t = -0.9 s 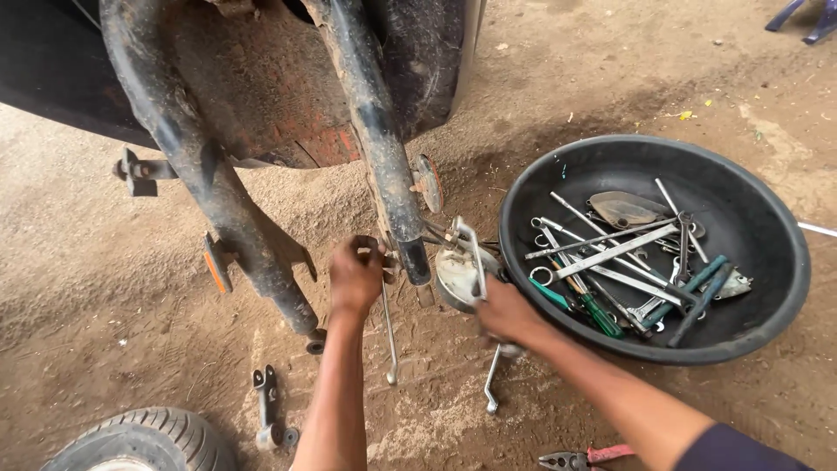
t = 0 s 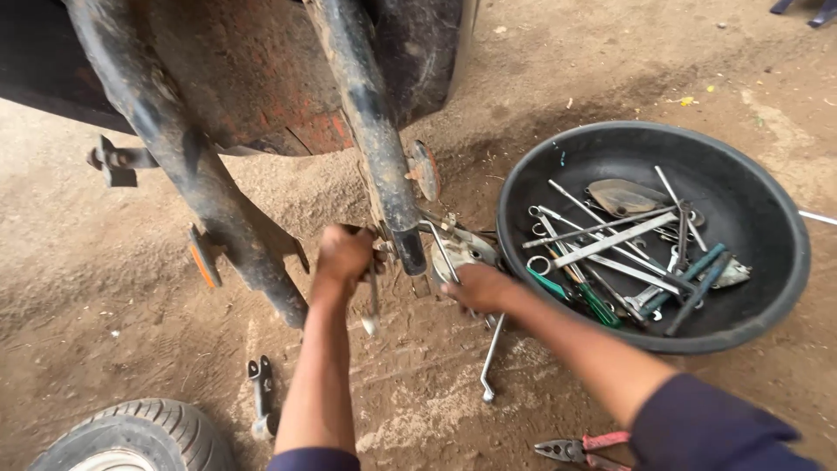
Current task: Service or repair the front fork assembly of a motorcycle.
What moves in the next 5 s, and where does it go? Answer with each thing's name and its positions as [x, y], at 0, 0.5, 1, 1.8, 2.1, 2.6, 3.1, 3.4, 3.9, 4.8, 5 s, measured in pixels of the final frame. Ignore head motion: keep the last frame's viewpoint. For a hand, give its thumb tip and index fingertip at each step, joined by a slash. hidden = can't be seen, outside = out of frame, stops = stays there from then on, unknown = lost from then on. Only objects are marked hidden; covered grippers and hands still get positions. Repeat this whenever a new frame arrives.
large offset ring spanner: [452, 271] [472, 266] [463, 254] [469, 274] [471, 242] [462, 264] [471, 263] [465, 238] [482, 280] [520, 392] [520, 392]
thin ring spanner: [373, 285] [365, 238] [367, 243] [362, 227] [372, 240] [374, 295] [363, 236] [379, 284] [385, 309] [392, 295] [392, 296]
left hand: [372, 233]/[383, 247] [372, 252]/[374, 239] [367, 244]/[365, 234] [374, 250]/[371, 237] [372, 247]/[371, 235] [374, 241]/[382, 241] [372, 248]/[373, 237] [369, 245]/[366, 234] [375, 237]/[375, 237] [377, 249]/[376, 247] [378, 248]/[376, 247]
right hand: [446, 289]/[459, 301] [465, 273]/[465, 273] [446, 268]/[453, 260] [463, 280]/[456, 265] [455, 253]/[462, 254] [454, 288]/[464, 282] [458, 268]/[456, 235] [446, 249]/[454, 254] [477, 315]/[481, 314] [418, 221]/[412, 219] [421, 226]/[412, 219]

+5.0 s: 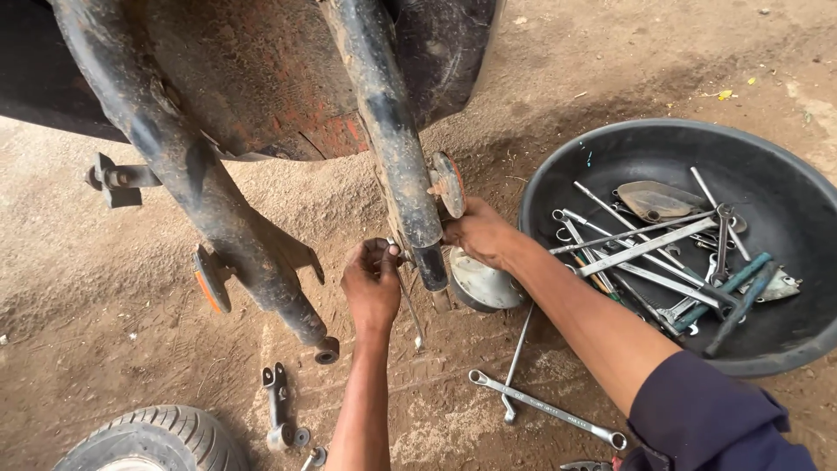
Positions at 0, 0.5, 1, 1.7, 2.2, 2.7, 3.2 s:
thin ring spanner: [408, 301] [406, 300] [387, 324] [385, 305] [377, 275] [379, 277] [373, 263]
left hand: [393, 251]/[391, 249] [389, 255]/[383, 245] [376, 253]/[370, 241] [383, 239]/[399, 253] [381, 242]/[386, 256] [385, 247]/[389, 258] [365, 251]/[378, 275]
right hand: [438, 227]/[429, 219] [440, 214]/[432, 217] [443, 178]/[427, 188] [428, 221]/[428, 194] [431, 227]/[424, 214] [430, 236]/[427, 234] [396, 283]/[407, 239]

